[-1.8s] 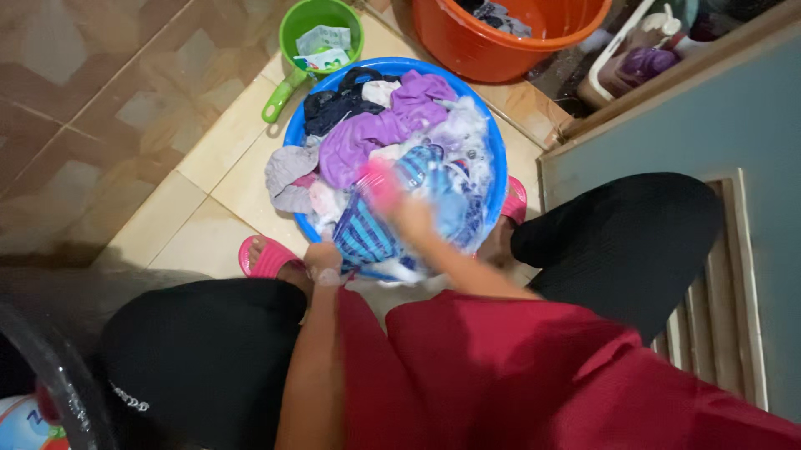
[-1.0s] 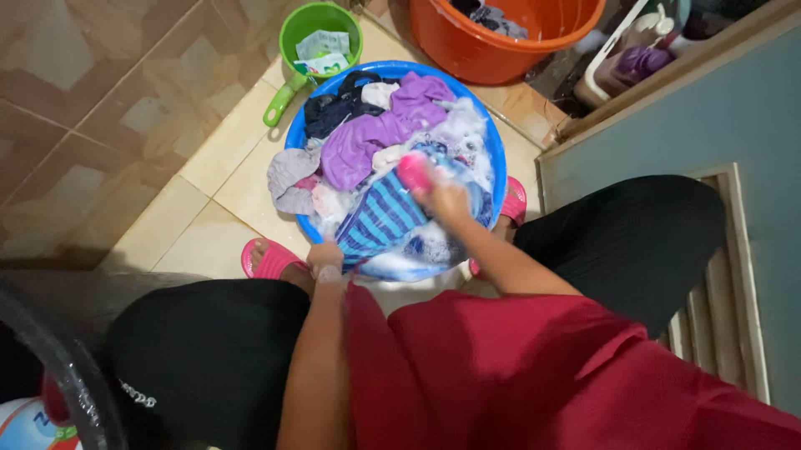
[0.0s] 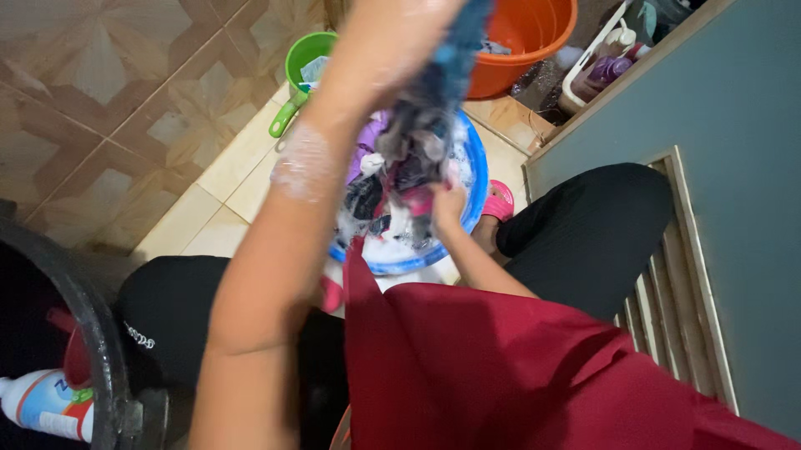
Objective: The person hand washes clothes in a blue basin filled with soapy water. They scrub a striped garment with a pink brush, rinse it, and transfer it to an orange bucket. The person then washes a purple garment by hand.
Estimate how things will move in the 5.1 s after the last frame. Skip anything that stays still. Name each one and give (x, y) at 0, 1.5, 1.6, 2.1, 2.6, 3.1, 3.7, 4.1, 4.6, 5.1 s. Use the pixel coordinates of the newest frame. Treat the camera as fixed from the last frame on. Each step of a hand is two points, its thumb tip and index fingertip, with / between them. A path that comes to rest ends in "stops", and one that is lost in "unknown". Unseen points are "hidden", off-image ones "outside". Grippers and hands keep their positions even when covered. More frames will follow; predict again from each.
pink scrub brush: (421, 199) (451, 174) (449, 170) (570, 39) (448, 188) (516, 54) (383, 186) (330, 223) (457, 175) (479, 151)
blue striped garment: (432, 94) (394, 195) (395, 193) (410, 141) (395, 173) (409, 144) (381, 210) (388, 204) (385, 205) (426, 169)
left hand: outside (369, 183)/(371, 188) (364, 176)/(368, 182) (308, 136)/(325, 145) (384, 144)/(391, 149) (363, 153)/(356, 130) (322, 241)/(317, 243) (316, 236)/(313, 238) (357, 217)/(330, 224) (426, 149)/(426, 144)
right hand: (432, 186)/(440, 169) (439, 207)/(448, 200) (439, 196)/(444, 189) (528, 55)/(534, 54) (431, 173)/(430, 171) (491, 81)/(522, 57) (389, 205)/(388, 175) (342, 231)/(344, 201) (441, 185)/(471, 177) (467, 152)/(482, 157)

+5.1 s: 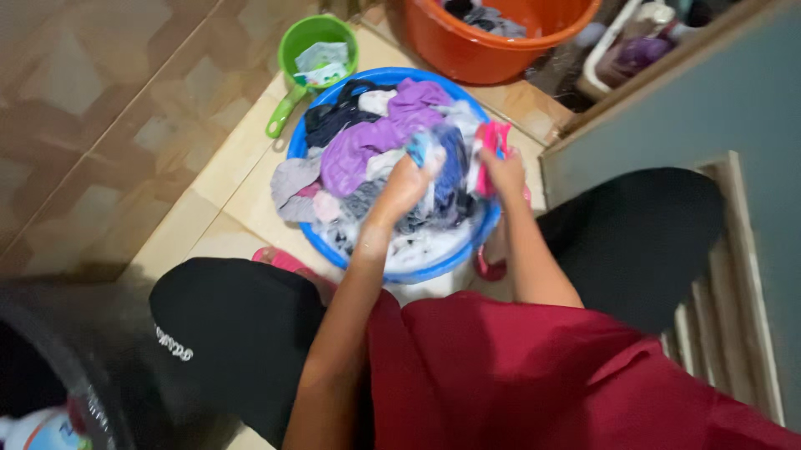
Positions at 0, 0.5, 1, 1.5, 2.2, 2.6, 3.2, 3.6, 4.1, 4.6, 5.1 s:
pink scrub brush: (492, 150) (533, 147) (444, 155) (437, 160) (351, 240) (359, 217) (434, 208) (533, 101) (353, 236) stops
blue striped garment: (438, 175) (494, 95) (388, 196) (383, 208) (388, 207) (391, 209) (384, 202) (426, 180) (381, 199) stops
left hand: (441, 159)/(439, 151) (547, 68)/(547, 67) (343, 202)/(340, 198) (327, 237)/(314, 238) (326, 244)/(315, 247) (328, 244)/(318, 248) (349, 213)/(352, 223) (372, 183)/(379, 175) (336, 236)/(321, 243) (330, 243)/(327, 239) (331, 246)/(332, 248)
right hand: (480, 153)/(494, 156) (556, 120)/(521, 95) (431, 167)/(450, 163) (424, 175)/(447, 149) (368, 246)/(364, 216) (370, 235)/(380, 210) (426, 195)/(436, 186) (517, 110)/(545, 77) (364, 252)/(361, 217) (367, 248)/(366, 224) (364, 244)/(364, 216)

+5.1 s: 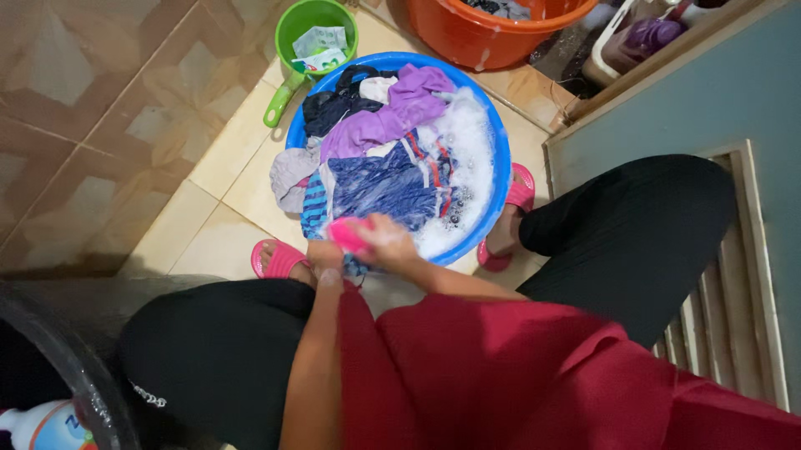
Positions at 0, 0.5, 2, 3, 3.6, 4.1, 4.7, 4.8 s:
pink scrub brush: (350, 234) (354, 229) (494, 110) (438, 164) (363, 205) (358, 200) (346, 231) (388, 192)
blue striped garment: (379, 190) (380, 188) (399, 178) (384, 195) (382, 194) (394, 193) (391, 196) (384, 205)
left hand: (331, 238)/(332, 241) (332, 236)/(332, 242) (352, 186)/(363, 185) (325, 238)/(324, 241) stops
right hand: (362, 238)/(362, 209) (369, 235)/(368, 201) (469, 97)/(496, 66) (425, 189)/(443, 163) (372, 225)/(376, 200) (375, 214)/(387, 190) (360, 238)/(366, 212) (388, 216)/(397, 185)

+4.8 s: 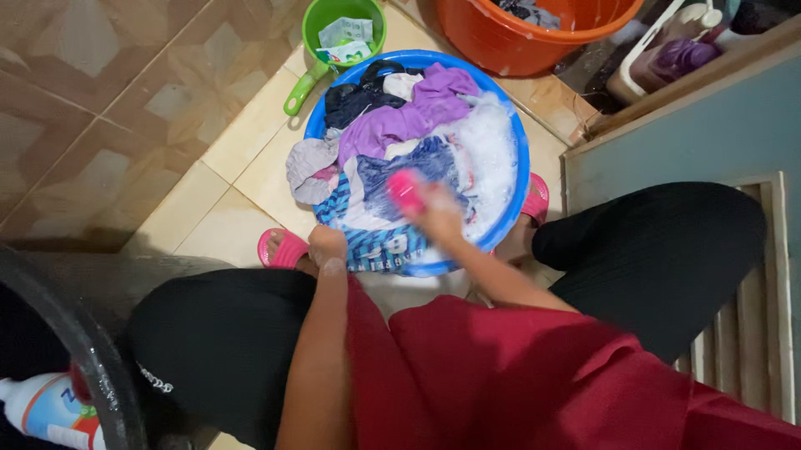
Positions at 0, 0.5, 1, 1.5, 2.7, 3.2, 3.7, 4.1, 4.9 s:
pink scrub brush: (407, 191) (483, 179) (386, 202) (385, 206) (459, 167) (513, 191) stops
blue striped garment: (393, 204) (396, 201) (400, 197) (401, 189) (394, 199) (414, 192) (400, 141) (407, 157) (418, 138)
left hand: (331, 233)/(331, 235) (329, 234)/(329, 238) (331, 229)/(329, 234) (331, 231)/(330, 236) (343, 230)/(334, 239) (428, 165)/(428, 159) (378, 103)/(395, 102) (399, 126)/(409, 139) (423, 127)/(419, 115)
right hand: (399, 215)/(410, 186) (469, 181)/(504, 166) (384, 217)/(389, 195) (386, 222)/(392, 195) (449, 185)/(473, 158) (428, 173)/(426, 143) (392, 150)/(410, 117) (412, 116)/(427, 120) (438, 158)/(454, 138)

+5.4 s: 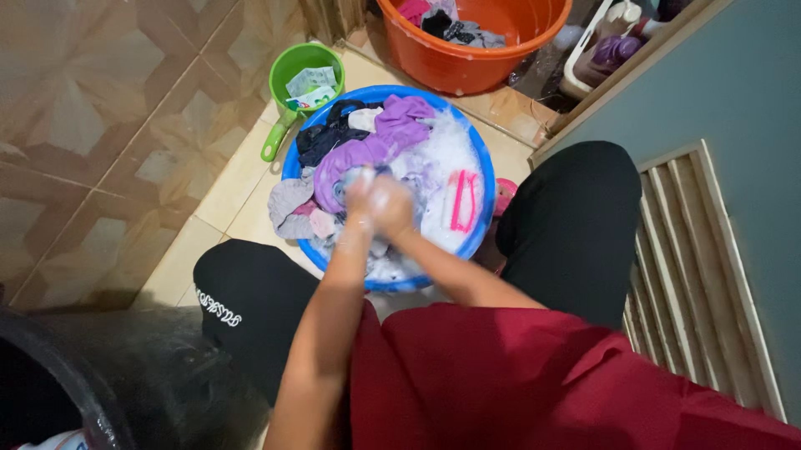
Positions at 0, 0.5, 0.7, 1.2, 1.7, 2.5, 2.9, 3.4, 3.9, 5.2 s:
blue striped garment: (379, 200) (388, 201) (373, 164) (364, 186) (397, 206) (375, 188) (385, 183) (367, 184) (385, 205) (378, 185)
left hand: (380, 170)/(386, 170) (391, 166)/(398, 166) (303, 139)/(333, 130) (338, 148)/(353, 152) (384, 169)/(381, 171) (359, 157)/(370, 157) (369, 165)/(373, 169) (342, 153)/(357, 154) (370, 168)/(379, 169) (377, 172)/(382, 170)
right hand: (363, 186)/(374, 193) (416, 158)/(418, 166) (450, 113)/(453, 126) (389, 167)/(385, 157) (366, 193)/(372, 194) (393, 198)/(407, 187) (351, 199)/(354, 186) (349, 195)/(362, 176) (366, 184)/(373, 194) (382, 175)/(391, 167)

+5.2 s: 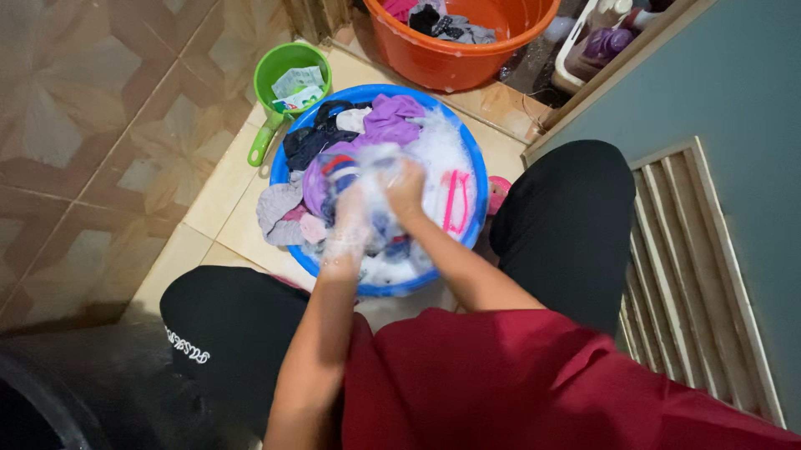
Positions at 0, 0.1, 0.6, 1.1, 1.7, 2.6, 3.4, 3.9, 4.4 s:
blue striped garment: (369, 188) (373, 197) (369, 183) (361, 200) (372, 214) (361, 161) (375, 199) (357, 135) (345, 180)
left hand: (367, 174)/(372, 172) (371, 176)/(376, 174) (375, 167)/(378, 163) (339, 166)/(348, 165) (359, 176)/(369, 176) (302, 126)/(342, 128) (378, 174)/(382, 171) (391, 138)/(379, 117) (313, 129)/(327, 133)
right hand: (373, 178)/(381, 169) (376, 181)/(381, 174) (394, 160)/(399, 138) (332, 218)/(339, 197) (369, 186)/(383, 189) (404, 141)/(406, 143) (388, 157)/(389, 159) (402, 137)/(425, 77) (380, 165)/(374, 139)

